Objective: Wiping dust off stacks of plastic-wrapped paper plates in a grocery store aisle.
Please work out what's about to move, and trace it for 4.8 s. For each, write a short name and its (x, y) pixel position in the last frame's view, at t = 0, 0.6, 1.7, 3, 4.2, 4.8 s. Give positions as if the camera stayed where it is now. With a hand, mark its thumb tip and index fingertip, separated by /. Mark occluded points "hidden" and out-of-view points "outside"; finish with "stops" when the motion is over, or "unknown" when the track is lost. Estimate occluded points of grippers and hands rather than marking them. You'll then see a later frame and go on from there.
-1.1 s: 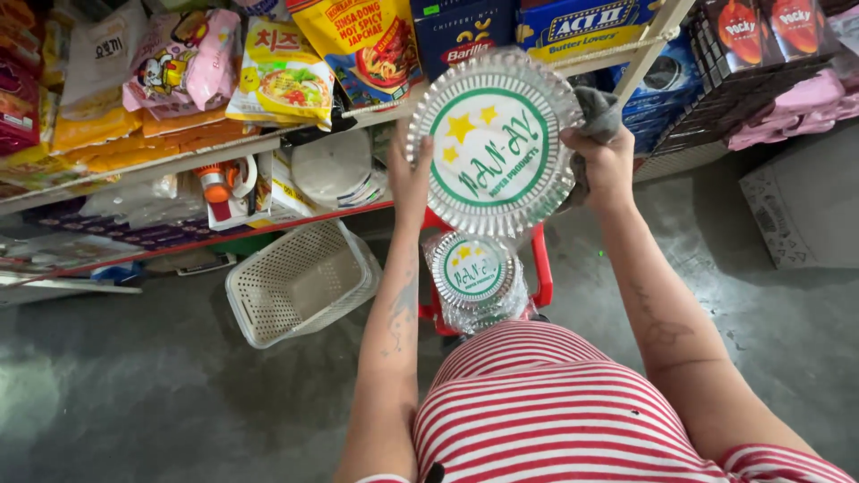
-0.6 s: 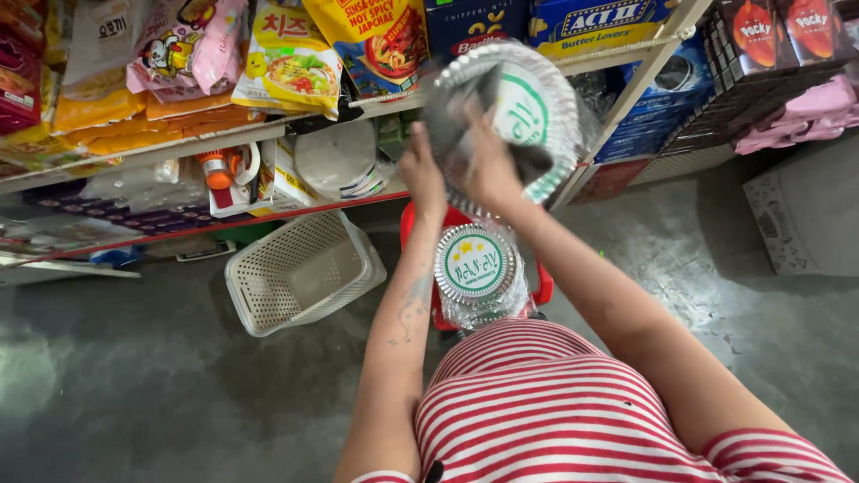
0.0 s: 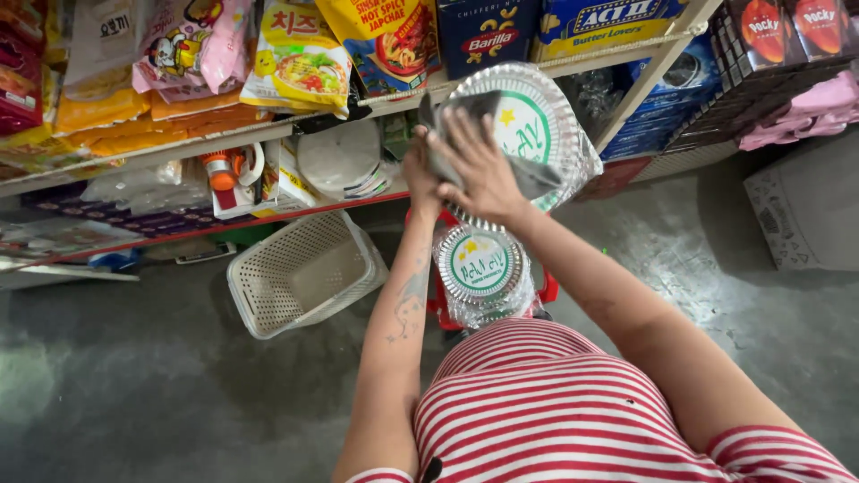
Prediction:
wrapped pack of silver paper plates: (507, 137) (470, 150) (481, 172) (535, 121) (589, 139) (549, 109)
gray cleaning cloth: (481, 141) (487, 182) (451, 152) (511, 144) (615, 203) (583, 150)
left hand: (421, 133)/(439, 157) (403, 127)/(425, 154) (415, 141)/(430, 167) (441, 123)/(462, 149) (542, 202)/(521, 196) (518, 164)/(501, 157)
right hand: (441, 180)/(432, 119) (454, 194)/(435, 185) (437, 184)/(436, 149) (524, 190)/(512, 149) (608, 206)/(614, 195) (574, 147)/(584, 140)

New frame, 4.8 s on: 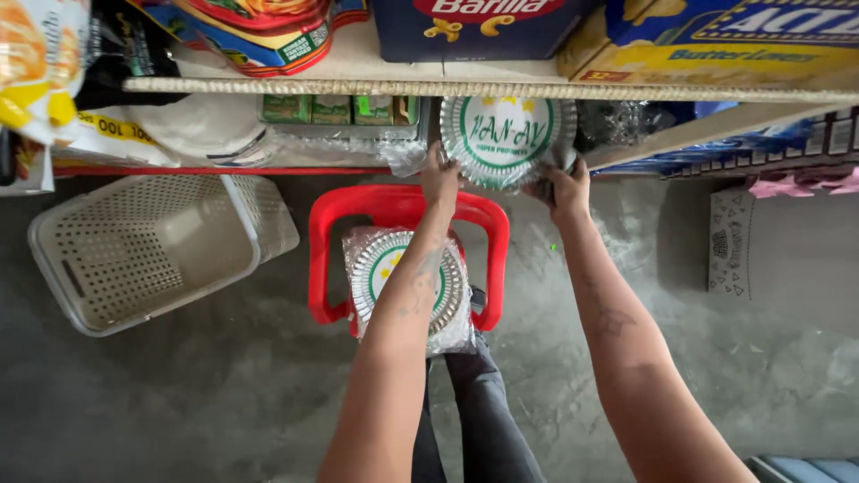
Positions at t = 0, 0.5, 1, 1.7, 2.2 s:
wrapped pack of silver paper plates: (507, 131) (470, 105) stops
wrapped pack of silver paper plates: (407, 282) (407, 282) (409, 263) (402, 274) (358, 210)
gray cleaning cloth: (553, 172) (545, 185) (461, 242) (455, 216) (266, 228)
left hand: (462, 159)/(441, 141) (451, 173)/(425, 155) (372, 281)/(360, 280) (351, 270)/(354, 264) (228, 197)/(274, 195)
right hand: (542, 165)/(559, 155) (532, 191)/(552, 184) (455, 263)/(467, 240) (443, 270)/(448, 232) (295, 308)/(251, 279)

